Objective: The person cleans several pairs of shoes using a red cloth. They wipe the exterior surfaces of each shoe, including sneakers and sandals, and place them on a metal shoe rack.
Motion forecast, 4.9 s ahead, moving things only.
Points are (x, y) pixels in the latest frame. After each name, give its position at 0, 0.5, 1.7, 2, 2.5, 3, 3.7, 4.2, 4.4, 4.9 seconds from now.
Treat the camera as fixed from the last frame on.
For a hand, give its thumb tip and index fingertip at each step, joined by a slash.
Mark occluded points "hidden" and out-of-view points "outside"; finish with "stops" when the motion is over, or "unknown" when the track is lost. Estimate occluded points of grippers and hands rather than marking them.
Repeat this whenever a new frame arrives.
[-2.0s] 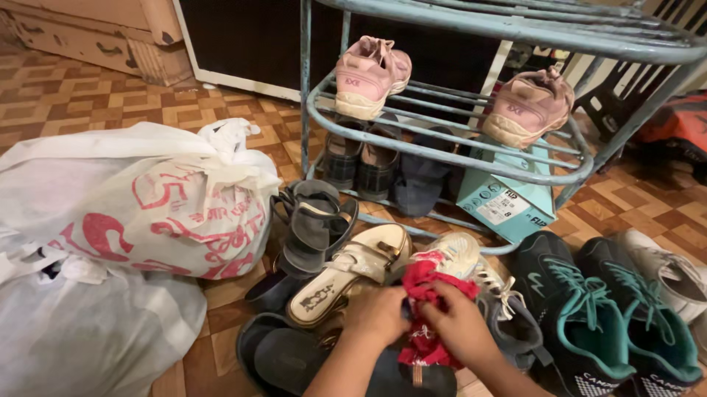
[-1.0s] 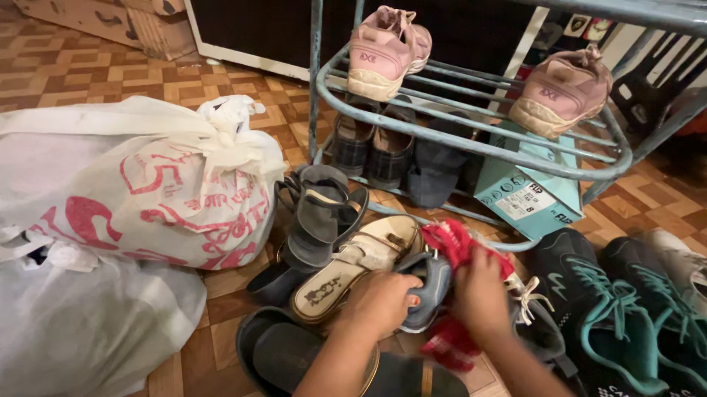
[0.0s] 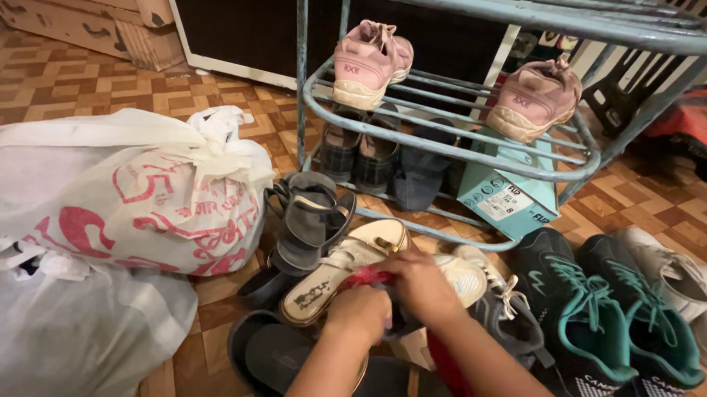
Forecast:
red cloth: (442, 353) (457, 318) (403, 265) (423, 310) (430, 302) (418, 260) (426, 344) (410, 323) (425, 311) (387, 231)
gray sneaker with white laces: (436, 289) (425, 295) (390, 285) (386, 296) (403, 292) (391, 295) (381, 251) (379, 241) (374, 227) (361, 235)
left hand: (374, 327)/(378, 327) (377, 326)/(389, 300) (380, 256)/(383, 260) (394, 287)/(378, 286) (397, 241)/(391, 245) (382, 240)/(394, 247) (356, 205)/(377, 210) (343, 208)/(364, 209) (325, 201)/(349, 199) (323, 208)/(344, 205)
right hand: (401, 280)/(381, 265) (477, 315)/(480, 271) (410, 332)/(393, 280) (449, 325)/(423, 292) (445, 283)/(425, 247) (424, 303)/(397, 272) (402, 234)/(376, 202) (413, 272)/(393, 257) (430, 308)/(410, 292) (394, 261)/(370, 229)

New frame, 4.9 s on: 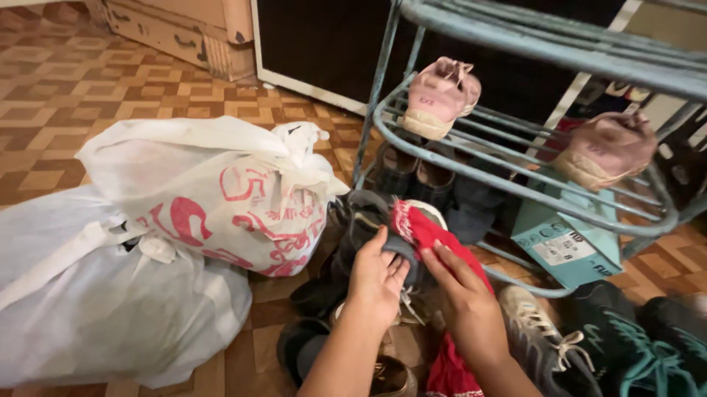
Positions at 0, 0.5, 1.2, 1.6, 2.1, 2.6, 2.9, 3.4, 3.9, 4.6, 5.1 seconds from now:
red cloth: (444, 259) (453, 346) (431, 256) (492, 332) (457, 333) (468, 345) (452, 374) (456, 378) (473, 372) (493, 343) (459, 339)
gray sneaker with white laces: (413, 259) (422, 252) (415, 289) (445, 297) (427, 309) (422, 312) (420, 314) (425, 311) (438, 325) (447, 282) (439, 256)
left hand: (380, 229)/(398, 228) (382, 234)/(401, 235) (393, 245)/(407, 243) (422, 250)/(429, 262) (414, 246)/(414, 269) (408, 248)/(406, 273) (403, 247)/(401, 273) (416, 246)/(408, 275) (443, 264)/(433, 280) (404, 230)/(417, 256) (389, 228)/(412, 226)
right hand: (448, 290)/(428, 255) (464, 315)/(455, 304) (450, 314)/(425, 289) (538, 320)/(530, 293) (468, 307)/(455, 287) (466, 307)/(454, 276) (458, 296)/(447, 270) (454, 297)/(442, 304) (458, 288)/(460, 281) (521, 307)/(501, 308) (478, 305)/(485, 294)

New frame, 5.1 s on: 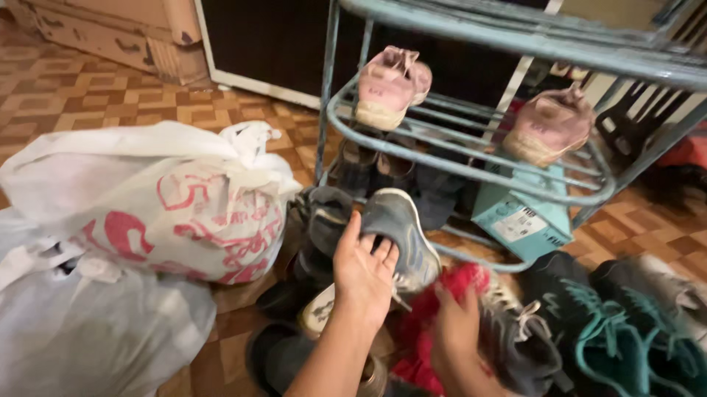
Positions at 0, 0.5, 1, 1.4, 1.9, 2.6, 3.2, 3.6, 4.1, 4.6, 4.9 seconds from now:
red cloth: (431, 320) (411, 297) (431, 334) (422, 336) (414, 335) (434, 284) (438, 338) (429, 340) (476, 365) stops
gray sneaker with white laces: (402, 240) (377, 236) (370, 228) (382, 237) (395, 248) (381, 232) (385, 254) (387, 259) (537, 348) outside outside
left hand: (350, 217)/(375, 214) (322, 221)/(353, 214) (379, 270)/(370, 235) (386, 266)/(380, 258) (387, 249)/(377, 241) (377, 270)/(384, 264) (393, 268)/(388, 252) (400, 273)/(394, 265) (458, 293)/(464, 294) (529, 254)/(548, 243) (522, 253)/(534, 232)
right hand: (446, 285)/(453, 273) (413, 319)/(420, 315) (433, 261)/(413, 237) (436, 321)/(411, 286) (409, 338)/(400, 310) (409, 302)/(407, 282) (434, 269)/(431, 253) (432, 335)/(426, 316) (525, 295)/(491, 255) (573, 313)/(570, 281) (578, 313)/(600, 298)

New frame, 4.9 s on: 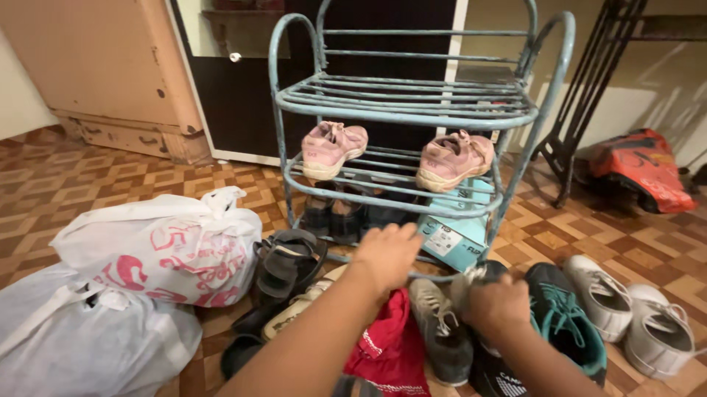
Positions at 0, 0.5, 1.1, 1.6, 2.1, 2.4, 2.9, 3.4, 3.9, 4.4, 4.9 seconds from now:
red cloth: (389, 347) (389, 347) (374, 347) (353, 217) (359, 187) (374, 213) (365, 216) (368, 214) (321, 287) (384, 338) (353, 347)
gray sneaker with white laces: (479, 289) (465, 296) (434, 296) stops
pink sneaker: (333, 148) (333, 148) (333, 148) (333, 148) (331, 144) (341, 145) (320, 147) (331, 219) (329, 324) (346, 327) (344, 331)
left hand: (406, 260)/(417, 244) (357, 260)/(365, 233) (316, 248)/(324, 235) (305, 184)/(305, 167) (304, 166)/(308, 147) (330, 160)/(324, 123) (328, 156)/(325, 143) (314, 162)/(316, 183) (303, 278)/(307, 299) (323, 281)/(328, 295) (321, 282)/(325, 305)
right hand: (460, 304)/(479, 292) (443, 297)/(451, 291) (381, 353)/(376, 336) (376, 177)/(381, 161) (365, 165)/(365, 149) (357, 203)/(357, 201) (360, 206)/(363, 197) (387, 184)/(388, 172) (332, 301)/(327, 279) (377, 278)/(376, 274) (361, 289)/(362, 293)

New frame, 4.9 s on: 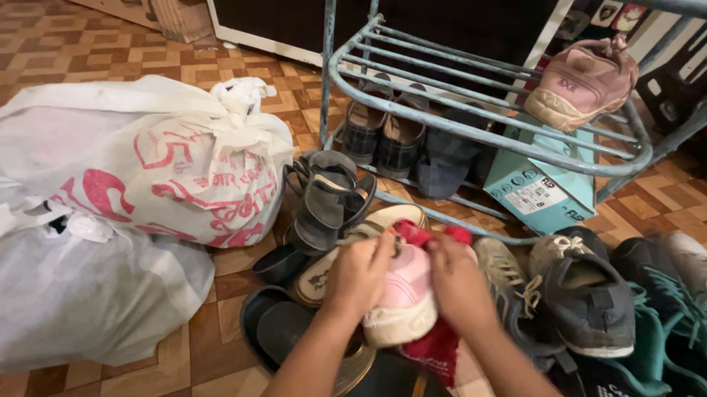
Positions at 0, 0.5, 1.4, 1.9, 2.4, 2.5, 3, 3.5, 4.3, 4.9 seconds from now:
red cloth: (436, 331) (438, 333) (435, 323) (444, 193) (425, 177) (411, 189) (435, 309) (407, 257) (408, 311) (462, 291)
pink sneaker: (402, 292) (402, 286) (407, 282) (446, 271) (405, 282) (389, 278) (393, 254) (391, 247) (396, 257) (407, 272)
left hand: (389, 235)/(389, 263) (385, 225)/(387, 248) (387, 216)/(389, 239) (426, 203)/(452, 230) (379, 191)/(395, 194) (361, 176)/(382, 178) (409, 197)/(419, 199) (371, 226)/(371, 229) (402, 230)/(391, 226) (400, 259)/(402, 244)
right hand: (436, 247)/(432, 249) (410, 231)/(408, 231) (441, 271)/(433, 262) (466, 210)/(452, 183) (434, 216)/(418, 192) (422, 241)/(406, 207) (452, 308)/(443, 281) (388, 295)/(384, 269) (403, 312)/(397, 288) (453, 272)/(449, 245)

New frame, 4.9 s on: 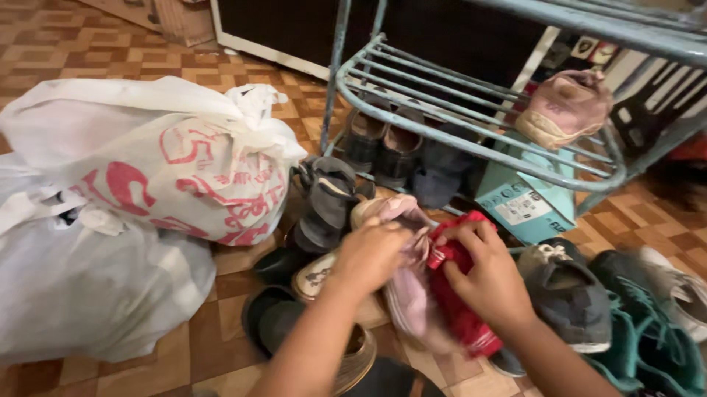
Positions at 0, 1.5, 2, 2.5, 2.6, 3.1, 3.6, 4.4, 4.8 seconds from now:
red cloth: (458, 287) (464, 282) (454, 299) (435, 251) (441, 284) (472, 312) (452, 299) (460, 329) (473, 293)
pink sneaker: (407, 270) (399, 235) (395, 241) (397, 260) (399, 262) (407, 269) (415, 252) (424, 259) (412, 272)
left hand: (401, 258)/(403, 244) (429, 242)/(422, 242) (427, 265)/(416, 260) (380, 241)/(388, 221) (380, 236)/(389, 224) (379, 227)/(385, 223) (400, 214)/(405, 203) (398, 221)/(386, 195) (396, 211)/(410, 195)
right hand: (450, 269)/(447, 245) (428, 290)/(447, 268) (445, 277)/(459, 262) (428, 218)/(426, 204) (413, 228)/(407, 221) (454, 256)/(459, 245) (465, 258)/(467, 239) (473, 279)/(476, 267) (479, 251)/(471, 239)

